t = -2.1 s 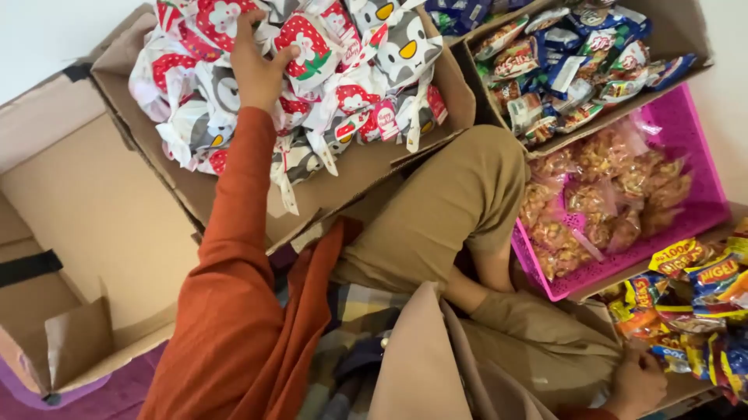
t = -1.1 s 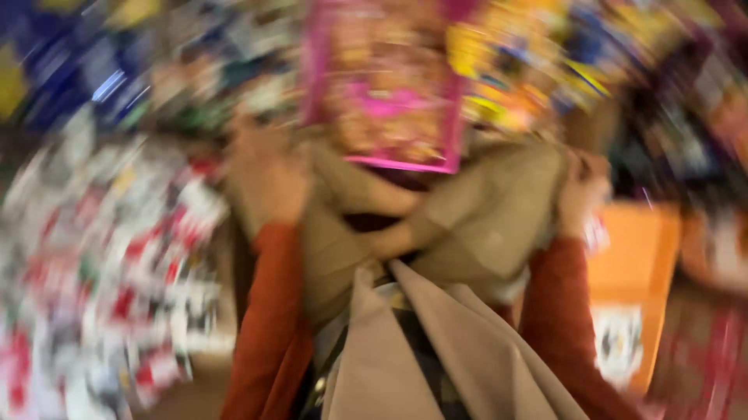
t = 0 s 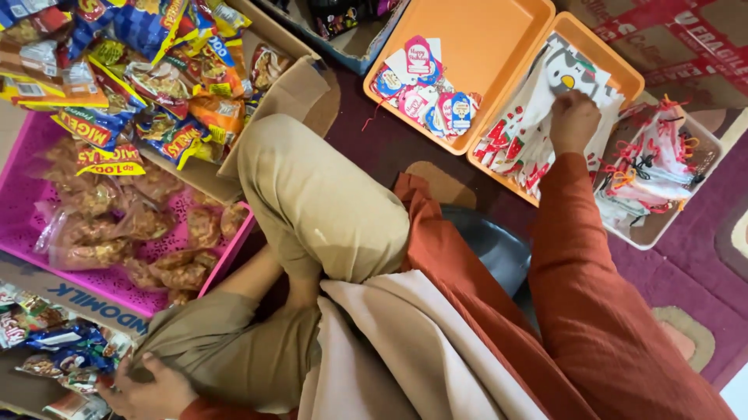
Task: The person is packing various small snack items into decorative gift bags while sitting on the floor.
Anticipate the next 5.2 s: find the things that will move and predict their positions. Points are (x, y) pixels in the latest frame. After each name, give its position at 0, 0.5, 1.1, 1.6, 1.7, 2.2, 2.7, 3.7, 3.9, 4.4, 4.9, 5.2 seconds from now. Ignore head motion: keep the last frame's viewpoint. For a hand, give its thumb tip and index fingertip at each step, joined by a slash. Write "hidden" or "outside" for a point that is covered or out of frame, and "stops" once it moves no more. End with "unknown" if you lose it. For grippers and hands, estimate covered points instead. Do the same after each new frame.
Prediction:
penguin-print gift bag: (568, 79) (267, 153) (251, 173) (199, 220) (201, 224) (260, 235) (263, 236) (227, 260) (230, 263) (191, 285) (129, 322) (146, 311)
clear pouch of brown snacks: (222, 222) (222, 222) (222, 222) (222, 222) (222, 222) (222, 222) (222, 222) (222, 222) (222, 222) (222, 222) (222, 222) (208, 197)
left hand: (147, 355)/(130, 361) (222, 252)/(198, 232) (271, 231)/(265, 217) (235, 253)/(216, 226) (234, 256)/(212, 228) (220, 274)/(214, 254) (197, 263)/(206, 254) (239, 279)/(228, 262) (229, 282)/(235, 266) (197, 315)/(176, 300) (139, 368)/(98, 350) (157, 351)/(117, 330)
right hand: (560, 103)/(558, 99) (292, 163)/(288, 172) (267, 204)/(255, 205) (247, 193)/(218, 199) (252, 196)/(222, 199) (284, 193)/(276, 187) (278, 173)/(271, 167) (221, 241)/(217, 243) (239, 237)/(239, 244) (193, 249)/(170, 258) (210, 216)/(194, 214) (221, 205)/(207, 199)

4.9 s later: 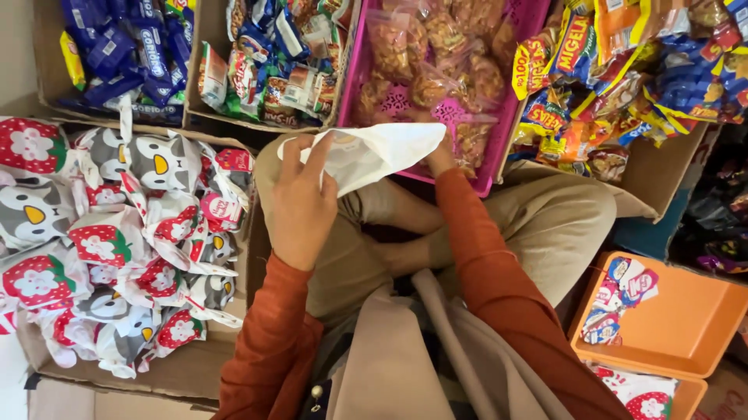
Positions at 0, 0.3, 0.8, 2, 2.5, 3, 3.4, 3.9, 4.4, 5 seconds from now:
penguin-print gift bag: (372, 152) (380, 157) (409, 184) (250, 158) (245, 169) (251, 185) (278, 165) (268, 162) (253, 173) (149, 64)
clear pouch of brown snacks: (467, 142) (464, 142) (457, 223) (36, 226) outside hidden hidden hidden hidden hidden
green and white snack packet: hidden hidden hidden (282, 88) (278, 80) (276, 165) (271, 178) (267, 160) (222, 124) (160, 75)
left hand: (321, 178)/(332, 134) (336, 181)/(351, 138) (401, 203)/(419, 162) (239, 200)/(207, 142) (229, 204)/(214, 150) (265, 193)/(250, 142) (269, 197)/(245, 148) (269, 201)/(256, 149) (265, 200)/(241, 147) (138, 89)/(109, 68)
right hand: (410, 124)/(405, 108) (434, 136)/(434, 121) (466, 190)/(472, 184) (306, 100)/(300, 90) (298, 78)/(306, 74) (293, 182)/(313, 166) (282, 194)/(277, 190) (274, 199)/(256, 201) (281, 173)/(269, 170) (178, 63)/(149, 52)

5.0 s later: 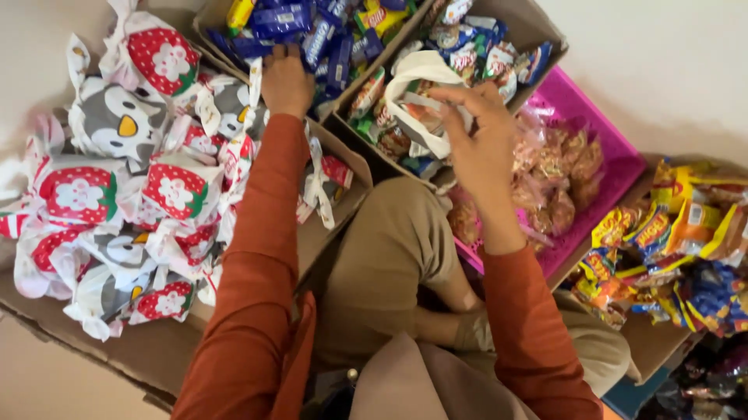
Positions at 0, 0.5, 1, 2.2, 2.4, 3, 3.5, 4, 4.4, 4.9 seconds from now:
penguin-print gift bag: (423, 99) (385, 94) (443, 158) (640, 394) (628, 383) (612, 380) (591, 373) (626, 411) (636, 412) outside
green and white snack packet: (423, 111) (385, 101) hidden hidden hidden hidden hidden hidden hidden hidden
blue cookie packet: hidden (335, 47) (449, 155) outside (631, 416) (599, 399) (581, 386) (625, 399) (638, 411) hidden
left hand: (303, 75)/(293, 48) (328, 69)/(322, 52) (439, 183)/(432, 165) outside (615, 417)/(651, 397) (602, 415)/(649, 411) outside/(602, 350) (614, 377)/(657, 362) (626, 404)/(667, 387) outside
right hand: (444, 110)/(434, 93) (403, 98)/(393, 85) (463, 171)/(453, 164) outside outside (611, 409)/(616, 408) (591, 396)/(594, 395) (635, 414)/(642, 399) outside/(680, 396) (678, 403)/(677, 408)

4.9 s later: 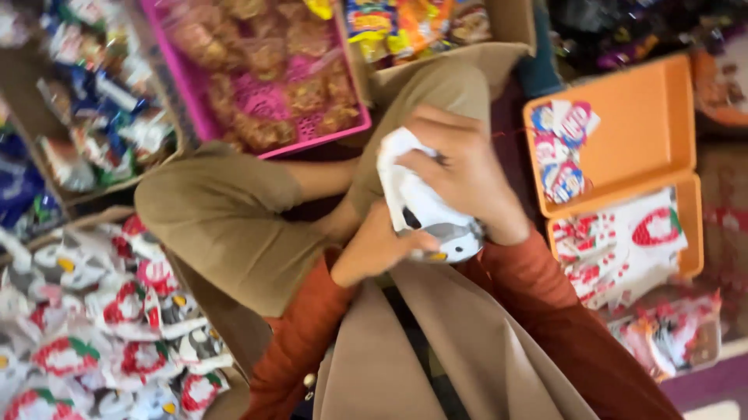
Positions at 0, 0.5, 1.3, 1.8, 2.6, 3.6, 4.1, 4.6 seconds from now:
penguin-print gift bag: (427, 210) (421, 214) (354, 214) (243, 274) (205, 308) (207, 288) (222, 286) (205, 296)
pink gift tag: (576, 121) (581, 111) (442, 147) (241, 227) (187, 278) (231, 251) (203, 326) (209, 323)
left hand: (434, 236)/(433, 213) (429, 204)/(419, 225) (350, 211)/(358, 196) (237, 270)/(246, 258) (194, 304)/(213, 315) (203, 286)/(205, 284) (233, 278)/(222, 270) (232, 279)/(215, 270)
right hand: (398, 149)/(395, 156) (579, 121)/(588, 114) (443, 147)/(457, 120) (263, 195)/(258, 194) (206, 237)/(201, 228) (221, 205)/(211, 209) (215, 280)/(200, 270) (217, 281)/(214, 273)

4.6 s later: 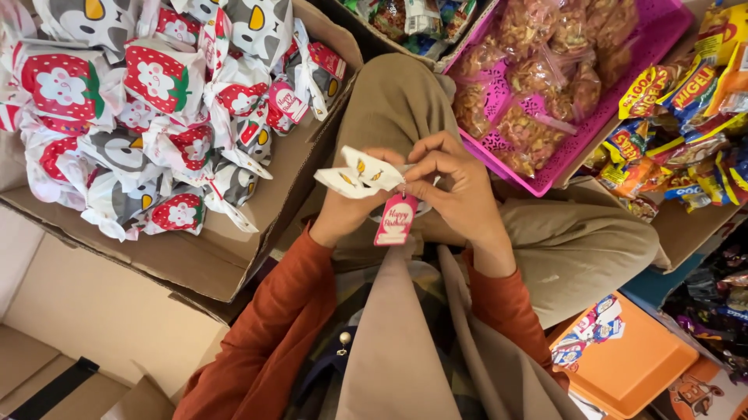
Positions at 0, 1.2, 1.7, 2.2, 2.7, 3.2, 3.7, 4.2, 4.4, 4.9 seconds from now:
penguin-print gift bag: (368, 181) (380, 192) (382, 184) (392, 188) (393, 196) (410, 168) (402, 162) (126, 105) outside (22, 141)
pink gift tag: (396, 219) hidden (402, 199) (398, 213) (393, 226) (441, 179) (440, 166) hidden hidden hidden
left hand: (397, 191)/(391, 170) (391, 192)/(396, 169) (378, 184)/(390, 181) (391, 172)/(400, 161) (382, 172)/(384, 183) (389, 192)/(371, 204) (402, 181)/(392, 138) (128, 138)/(127, 126) outside (8, 135)/outside
right hand: (400, 186)/(407, 178) (403, 168)/(410, 166) (408, 160)/(406, 154) (388, 188)/(381, 184) (410, 171)/(398, 182) (441, 126)/(448, 103) (439, 122)/(444, 104) (653, 192)/(656, 184) (645, 190)/(651, 195) (637, 194)/(636, 199)

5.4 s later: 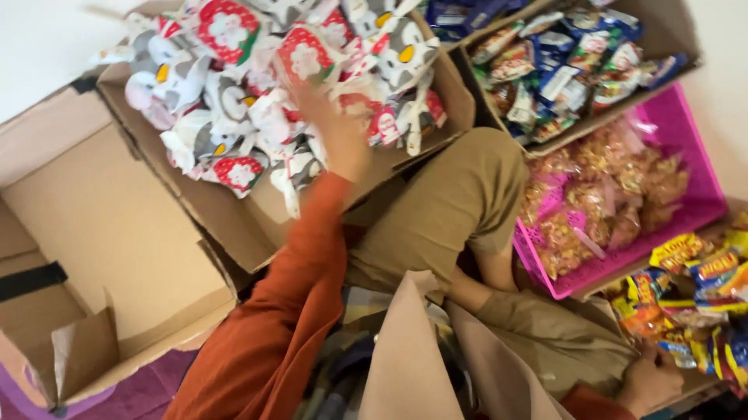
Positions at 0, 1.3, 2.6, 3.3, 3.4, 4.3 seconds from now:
empty strawberry-print gift bag: hidden outside outside (629, 310) (614, 307) (595, 259)
left hand: (372, 100)/(314, 79) (526, 139)/(524, 108) (722, 366)/outside (613, 306)/(618, 297) (605, 293)/(613, 290) (565, 244)/(589, 239)
right hand: (656, 345)/(657, 347) outside (655, 383)/(677, 403) (628, 353)/(634, 347) (622, 347)/(627, 331) (590, 287)/(607, 271)

